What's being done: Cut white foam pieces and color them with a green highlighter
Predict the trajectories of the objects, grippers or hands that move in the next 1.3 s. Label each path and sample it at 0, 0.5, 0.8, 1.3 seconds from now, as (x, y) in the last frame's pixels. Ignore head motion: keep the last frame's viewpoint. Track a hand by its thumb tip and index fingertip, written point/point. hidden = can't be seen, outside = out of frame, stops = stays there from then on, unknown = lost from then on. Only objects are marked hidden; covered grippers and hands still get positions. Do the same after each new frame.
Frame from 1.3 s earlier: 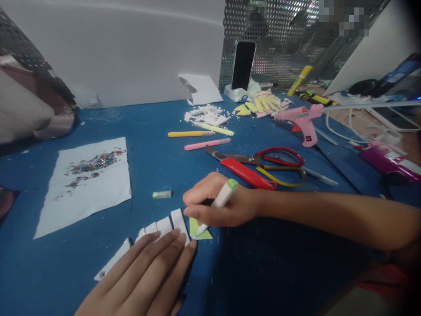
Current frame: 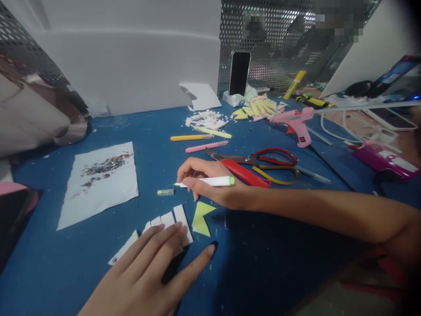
white highlighter with green end: (207, 183) (213, 186) (243, 205) (226, 195)
green notched foam piece: (201, 218) (203, 229) (213, 241) (214, 232)
left hand: (183, 277)/(210, 252) outside/(213, 254) (200, 315)/(210, 253) (199, 314)/(207, 249)
right hand: (182, 185)/(181, 186) (189, 185)/(190, 190) (216, 200)/(214, 206) (203, 190)/(215, 208)

